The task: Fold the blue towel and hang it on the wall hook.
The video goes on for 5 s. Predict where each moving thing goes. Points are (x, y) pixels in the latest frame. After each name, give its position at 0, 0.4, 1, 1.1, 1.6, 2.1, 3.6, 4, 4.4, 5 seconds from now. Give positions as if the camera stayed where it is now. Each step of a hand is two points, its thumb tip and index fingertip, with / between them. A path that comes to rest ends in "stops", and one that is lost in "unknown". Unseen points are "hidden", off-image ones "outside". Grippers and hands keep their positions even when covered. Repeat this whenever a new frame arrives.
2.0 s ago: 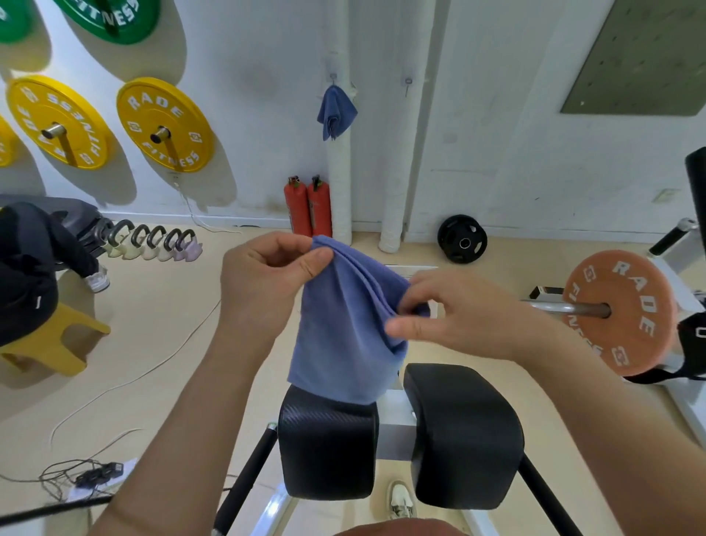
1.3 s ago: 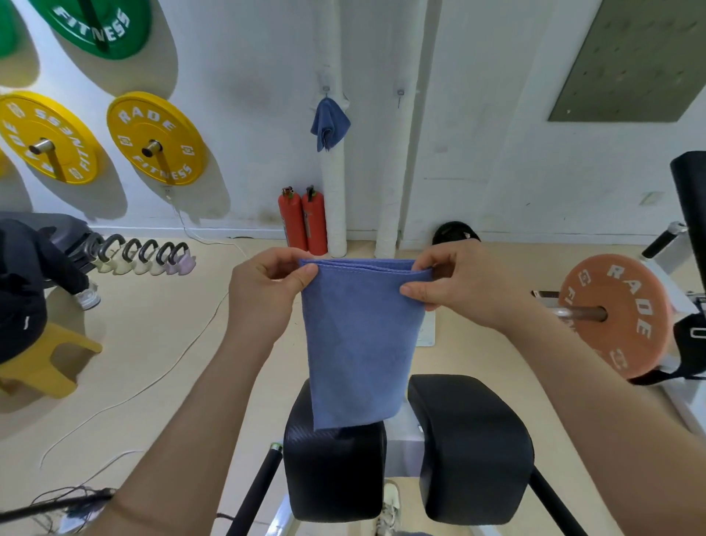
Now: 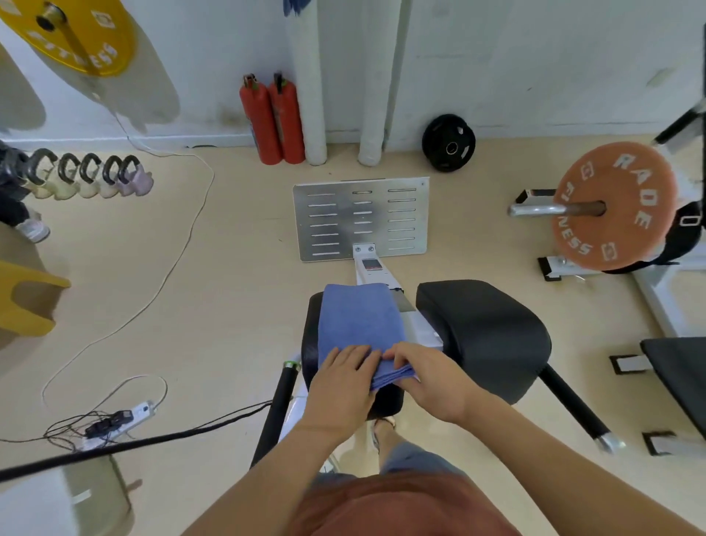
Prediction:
light blue towel: (360, 329) (366, 333) (373, 348) (374, 346) (383, 286) (407, 254) (469, 219) (477, 180) (427, 196) (369, 249)
left hand: (374, 394)/(377, 361) (370, 375)/(379, 373) (363, 337)/(363, 344) (361, 333)/(364, 339) (387, 247)/(388, 256) (403, 233)/(407, 218) (445, 240)/(406, 248) (407, 171)/(404, 182) (372, 148)/(371, 123) (310, 243)/(311, 211)
right hand: (395, 377)/(398, 373) (402, 391)/(386, 368) (384, 319)/(391, 311) (383, 319)/(384, 313) (384, 248)/(365, 241) (407, 222)/(383, 218) (486, 159)/(461, 157) (543, 109)/(522, 110) (507, 134)/(486, 121) (365, 164)/(357, 156)

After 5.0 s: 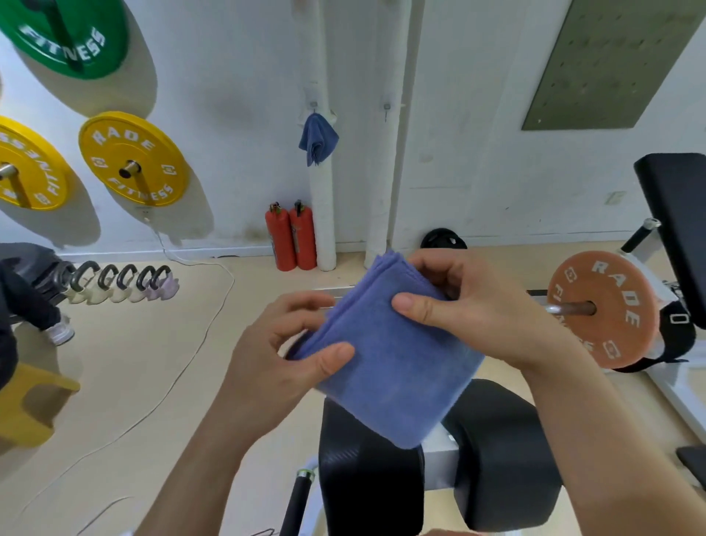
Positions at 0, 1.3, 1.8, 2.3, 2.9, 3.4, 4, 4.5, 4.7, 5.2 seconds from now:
light blue towel: (392, 351) (408, 397) (175, 377) outside outside (198, 136) (254, 74) (309, 58) (332, 66) (365, 92)
left hand: (353, 348)/(351, 326) (349, 400)/(369, 377) (76, 409)/(86, 414) outside outside (175, 120)/(171, 107) (261, 70)/(260, 58) (315, 44)/(310, 38) (334, 50)/(330, 47) (354, 81)/(360, 65)
right hand: (386, 296)/(382, 293) (442, 353)/(427, 360) (230, 338)/(227, 323) outside (21, 202)/(100, 193) (210, 123)/(233, 101) (257, 71)/(255, 53) (318, 53)/(312, 41) (338, 57)/(337, 51) (371, 76)/(375, 81)

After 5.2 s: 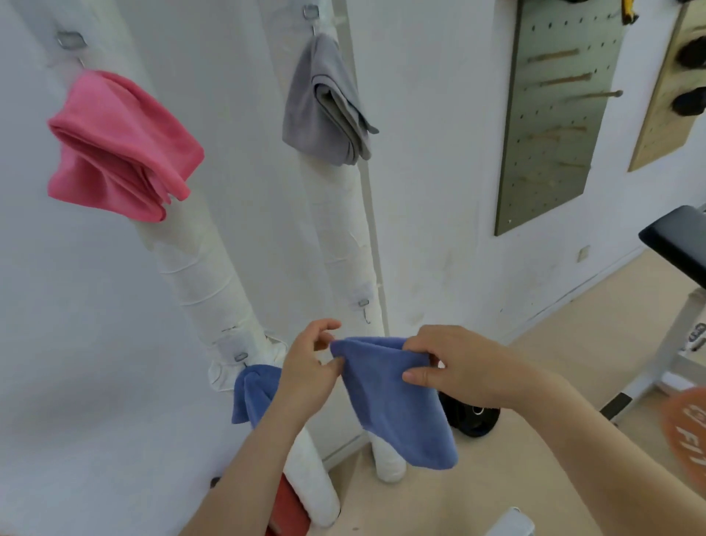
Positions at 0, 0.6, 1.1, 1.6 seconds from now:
light blue towel: (395, 396) (370, 339) (365, 324) (374, 340)
left hand: (343, 355)/(346, 324) (359, 320)/(360, 323) (351, 316)/(352, 318) (366, 330)/(366, 321)
right hand: (405, 366)/(414, 369) (385, 318)/(390, 313) (380, 311)/(380, 309) (368, 316)/(368, 318)

